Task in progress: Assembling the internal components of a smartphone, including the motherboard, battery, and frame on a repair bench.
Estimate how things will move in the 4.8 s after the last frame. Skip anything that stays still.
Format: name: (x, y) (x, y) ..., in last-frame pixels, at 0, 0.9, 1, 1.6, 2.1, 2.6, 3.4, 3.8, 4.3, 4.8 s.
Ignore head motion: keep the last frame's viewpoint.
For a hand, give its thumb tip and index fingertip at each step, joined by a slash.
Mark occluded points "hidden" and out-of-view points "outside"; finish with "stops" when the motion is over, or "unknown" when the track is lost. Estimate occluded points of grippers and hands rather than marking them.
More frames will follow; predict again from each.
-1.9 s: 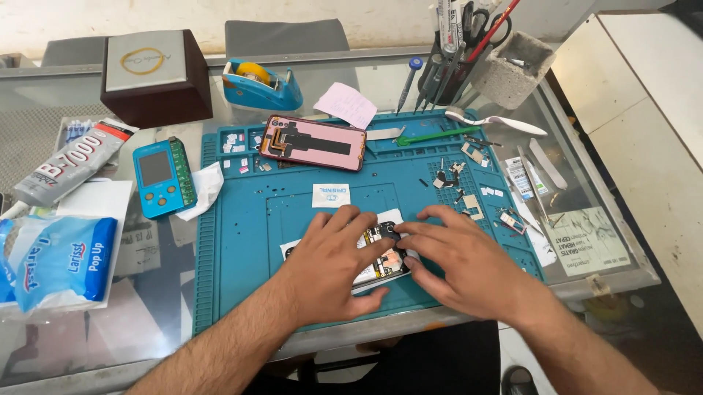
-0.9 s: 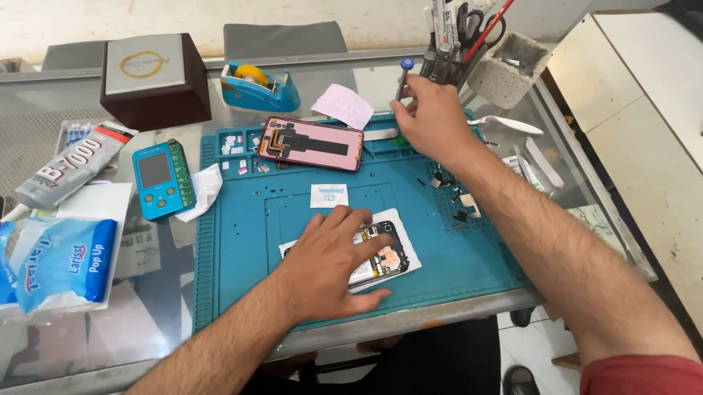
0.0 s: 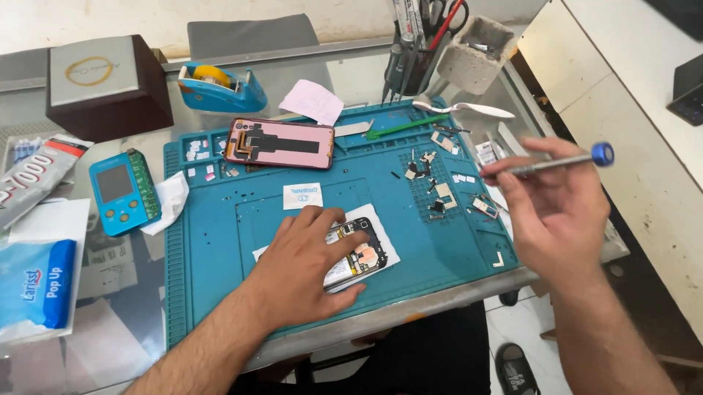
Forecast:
precision screwdriver with blue cap: (546, 166) (565, 226) (561, 228) (555, 227) (554, 224) (427, 197) (402, 196) (402, 196) (401, 196) (385, 210)
right hand: (503, 177)/(521, 147) (527, 234)/(603, 207) (522, 235)/(594, 207) (520, 235)/(587, 204) (523, 232)/(602, 205) (407, 215)/(452, 159) (392, 215)/(425, 161) (392, 215)/(424, 160) (390, 215)/(422, 160) (381, 227)/(396, 182)

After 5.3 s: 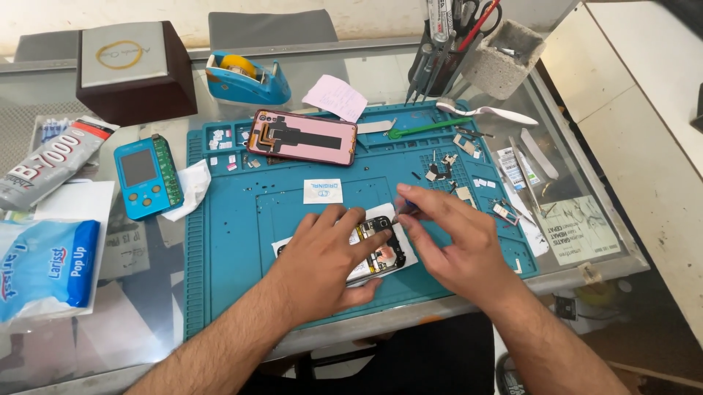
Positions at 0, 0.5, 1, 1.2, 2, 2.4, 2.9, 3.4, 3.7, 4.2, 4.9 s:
precision screwdriver with blue cap: (402, 207) (412, 207) (409, 208) (404, 211) (589, 234) (580, 239) (584, 240) (462, 231) (448, 231) stops
right hand: (403, 216)/(399, 190) (400, 213)/(406, 191) (399, 217)/(403, 189) (394, 217)/(401, 195) (553, 245)/(640, 213) (545, 251)/(618, 217) (550, 250)/(631, 219) (439, 251)/(488, 199) (430, 251)/(473, 196) (432, 249)/(473, 196) (429, 249)/(465, 197)

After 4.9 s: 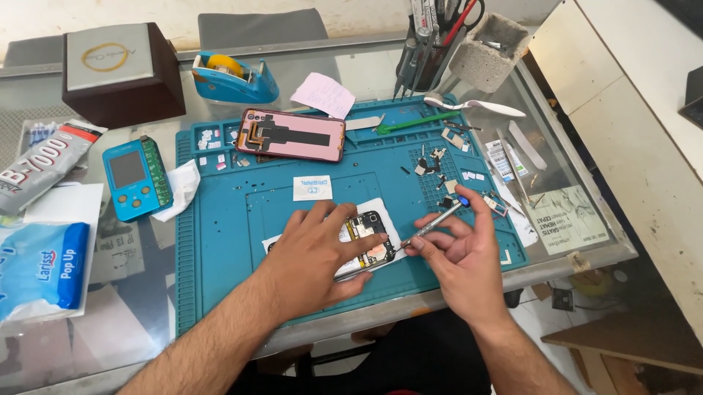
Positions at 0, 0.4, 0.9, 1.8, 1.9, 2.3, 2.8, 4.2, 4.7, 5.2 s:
precision screwdriver with blue cap: (434, 223) (435, 225) (438, 228) (403, 253) (408, 253) (403, 252) (411, 249) (463, 220) stops
left hand: (366, 275)/(381, 238) (367, 276)/(382, 239) (367, 277)/(382, 238) (369, 276)/(382, 237) (369, 276)/(382, 237) (369, 276)/(382, 237) (367, 275)/(381, 238) (359, 282)/(334, 220) (361, 273)/(335, 209) (359, 273)/(338, 211)
right hand: (417, 242)/(452, 190) (419, 243)/(458, 190) (419, 246)/(464, 196) (403, 264)/(409, 239) (391, 262)/(407, 236) (410, 261)/(409, 244) (405, 255)/(416, 236) (432, 237)/(493, 185) (437, 237)/(474, 195) (437, 236)/(474, 196)

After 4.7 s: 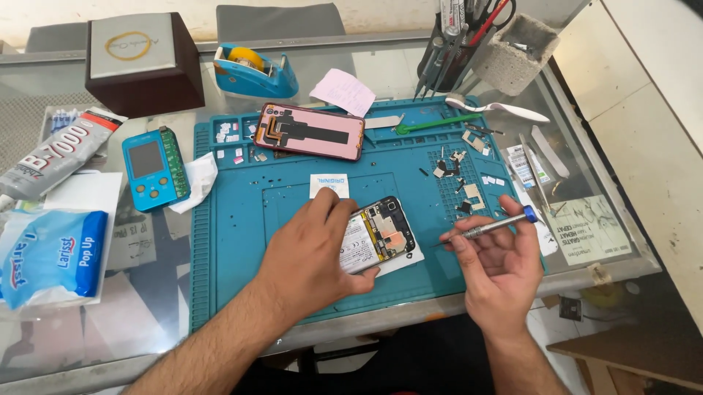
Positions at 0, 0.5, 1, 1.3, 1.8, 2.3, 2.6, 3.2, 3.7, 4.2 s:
precision screwdriver with blue cap: (489, 227) (487, 227) (610, 191) (570, 171) (547, 202) (495, 211) (420, 235) (390, 205) (388, 193) (382, 197)
opened smartphone with exposed motherboard and battery: (354, 241) (353, 242) (353, 247) (351, 246) (352, 252) stops
left hand: (376, 274)/(354, 208) (375, 274)/(356, 211) (376, 278)/(355, 217) (379, 280)/(357, 215) (368, 242)/(355, 218) (363, 229)/(364, 221) (376, 245)/(380, 243) (377, 254)/(373, 255) (361, 240)/(355, 246) (361, 242)/(355, 246)
right hand: (458, 241)/(499, 201) (457, 240)/(498, 201) (597, 198)/(599, 179) (547, 179)/(554, 161) (538, 220)/(534, 201) (471, 234)/(465, 221) (411, 246)/(390, 242) (376, 222)/(360, 222) (371, 223)/(365, 213) (368, 226)/(362, 216)

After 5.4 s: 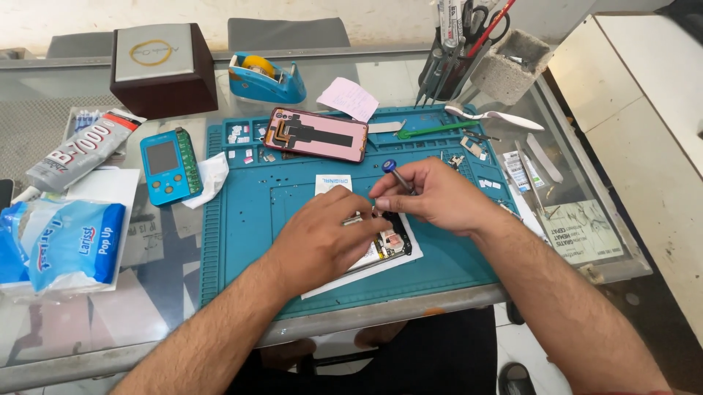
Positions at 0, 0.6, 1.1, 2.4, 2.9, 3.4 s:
precision screwdriver with blue cap: (399, 177) (411, 266) (408, 273) (437, 244) (423, 273) (408, 281)
white backing sheet: (364, 273) (364, 273) (364, 273) (364, 273) (383, 264) (380, 266)
left hand: (372, 232)/(386, 225) (356, 212)/(360, 204) (361, 221)/(366, 208) (375, 240)/(378, 236) (372, 247)/(371, 233) (379, 252)/(370, 226)
right hand: (375, 205)/(371, 195) (385, 304)/(385, 231) (389, 315)/(385, 227) (414, 254)/(417, 210) (398, 262)/(403, 251) (386, 266)/(391, 256)

